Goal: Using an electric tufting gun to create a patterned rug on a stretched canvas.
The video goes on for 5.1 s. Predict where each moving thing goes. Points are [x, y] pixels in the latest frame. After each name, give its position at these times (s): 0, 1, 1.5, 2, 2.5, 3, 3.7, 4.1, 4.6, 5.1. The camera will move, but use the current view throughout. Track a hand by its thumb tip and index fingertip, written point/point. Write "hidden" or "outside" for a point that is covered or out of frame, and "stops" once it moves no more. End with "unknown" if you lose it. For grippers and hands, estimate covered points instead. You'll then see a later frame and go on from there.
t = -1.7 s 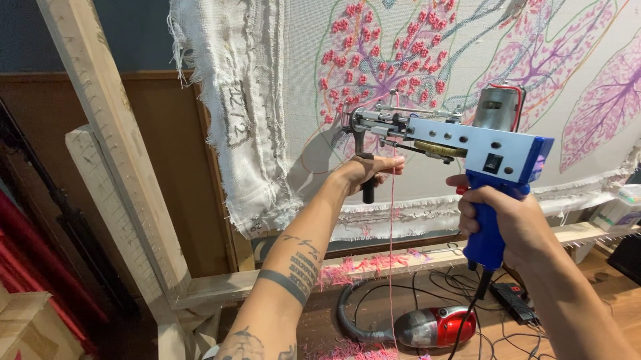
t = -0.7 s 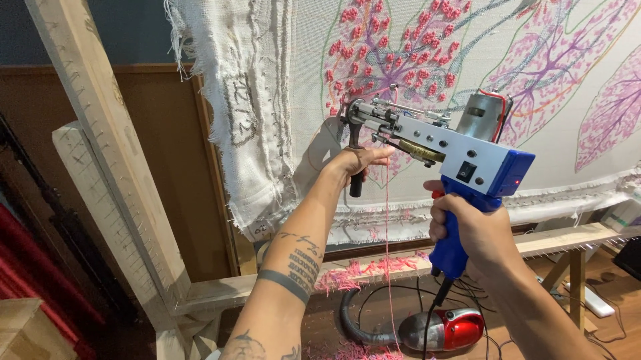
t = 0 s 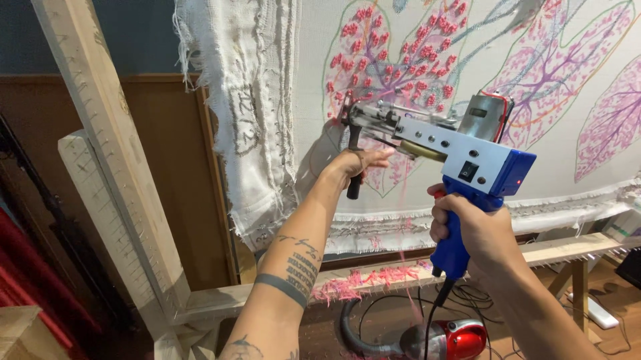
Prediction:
blue and silver electric tufting gun: [455, 150] [508, 193] [517, 188] [553, 193] [573, 193] [572, 191] [578, 188] [587, 189] [584, 188] [583, 186]
left hand: [390, 153]/[384, 160] [430, 174]/[422, 177] [387, 137]/[374, 155] [369, 120]/[367, 117] [371, 140]/[367, 140] [395, 161]/[363, 156] [367, 128]/[367, 132] [381, 126]/[364, 129] [374, 128]/[366, 104] [380, 149]/[371, 100]
right hand: [437, 203]/[432, 194] [506, 246]/[486, 221] [509, 241]/[489, 217] [541, 247]/[518, 220] [559, 247]/[539, 220] [558, 249]/[534, 219] [563, 248]/[539, 218] [569, 248]/[544, 219] stops

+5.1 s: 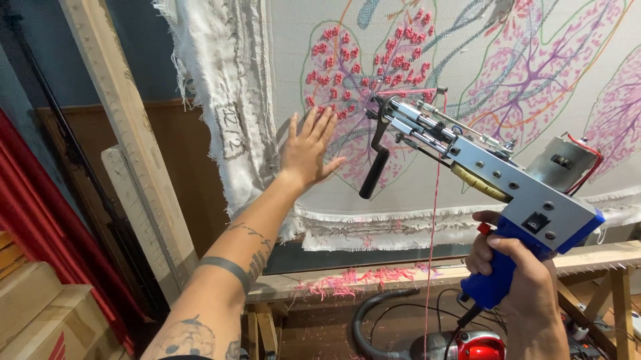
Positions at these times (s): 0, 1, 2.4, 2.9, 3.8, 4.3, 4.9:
blue and silver electric tufting gun: [509, 182] [434, 219] [435, 217] [436, 217] [438, 217] [445, 205] [427, 193]
left hand: [346, 157]/[333, 114] [342, 231]/[347, 217] [347, 232]/[358, 230] [350, 227]/[358, 228] [351, 225]/[358, 229] [345, 213]/[350, 211] [340, 209]/[349, 202]
right hand: [493, 240]/[477, 216] [449, 266]/[421, 248] [456, 265]/[430, 238] [456, 264]/[431, 233] [456, 263]/[427, 245] [455, 260]/[437, 237] [434, 240]/[429, 220]

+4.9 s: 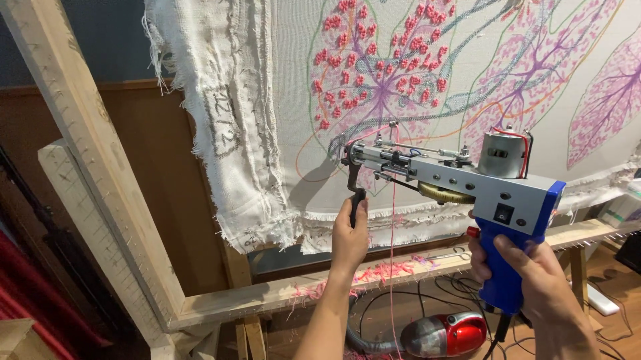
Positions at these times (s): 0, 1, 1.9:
blue and silver electric tufting gun: [475, 190] [421, 196] [416, 191]
left hand: [363, 207]/[369, 198] [335, 192]/[341, 187] [339, 190]/[345, 187]
right hand: [497, 243]/[477, 220] [423, 248]/[421, 238] [405, 237]/[400, 223]

